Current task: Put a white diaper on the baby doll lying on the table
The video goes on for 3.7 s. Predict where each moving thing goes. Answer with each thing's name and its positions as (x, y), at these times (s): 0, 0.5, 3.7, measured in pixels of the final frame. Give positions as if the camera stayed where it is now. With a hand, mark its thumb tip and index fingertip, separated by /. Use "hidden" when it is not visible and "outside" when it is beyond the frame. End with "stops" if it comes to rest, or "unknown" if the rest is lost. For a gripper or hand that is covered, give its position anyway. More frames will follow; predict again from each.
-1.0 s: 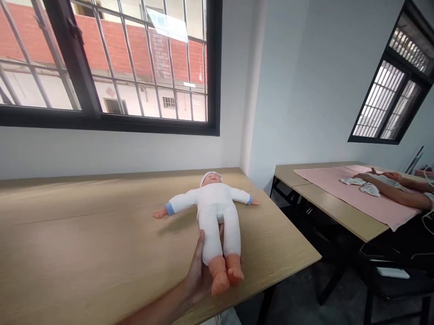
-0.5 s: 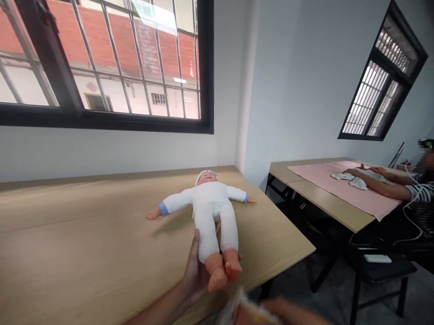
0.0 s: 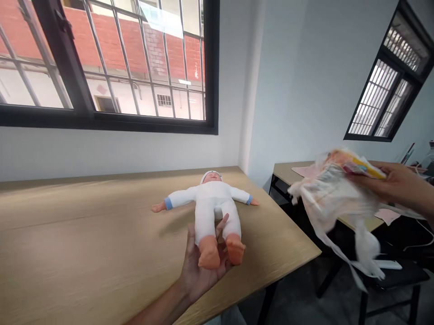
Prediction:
white diaper with colorful print: (336, 200) (271, 239) (225, 243)
left hand: (195, 226)/(228, 219) (205, 212)/(234, 212) unknown
right hand: (348, 174)/(349, 169) (274, 287)/(253, 263) (229, 233)/(235, 215)

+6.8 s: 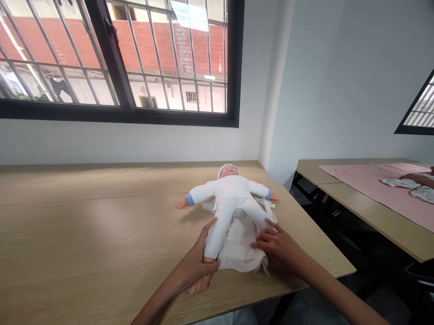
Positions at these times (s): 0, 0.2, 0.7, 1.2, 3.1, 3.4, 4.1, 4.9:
white diaper with colorful print: (239, 238) (240, 230) (241, 214) (236, 197) hidden (235, 202) (231, 202) (232, 203)
left hand: (216, 262)/(217, 219) (214, 261)/(221, 221) (225, 228)/(226, 217) (224, 189)/(225, 191) unknown
right hand: (266, 249)/(253, 247) (270, 246)/(256, 243) (254, 199)/(247, 201) (252, 187)/(250, 190) unknown

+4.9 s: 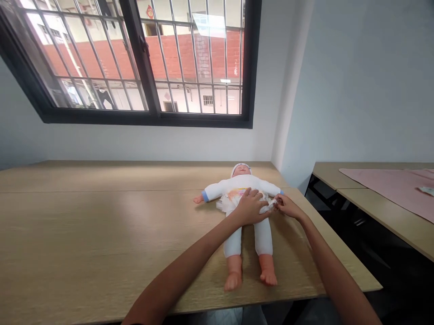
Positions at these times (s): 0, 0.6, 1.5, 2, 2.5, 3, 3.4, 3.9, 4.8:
left hand: (272, 212)/(269, 207) (269, 201)/(267, 203) (270, 200)/(269, 197) (269, 194)/(272, 192) (277, 203)/(273, 203) (275, 204)/(276, 197) (274, 199)/(273, 199) (270, 196)/(271, 197) (272, 196)/(274, 196)
right hand: (275, 205)/(275, 204) (274, 197)/(274, 192) (279, 196)/(277, 185) (279, 195)/(278, 185) (279, 196)/(279, 184) (280, 197)/(278, 183) (279, 197)/(278, 183) (279, 194)/(280, 183) (281, 193)/(281, 182)

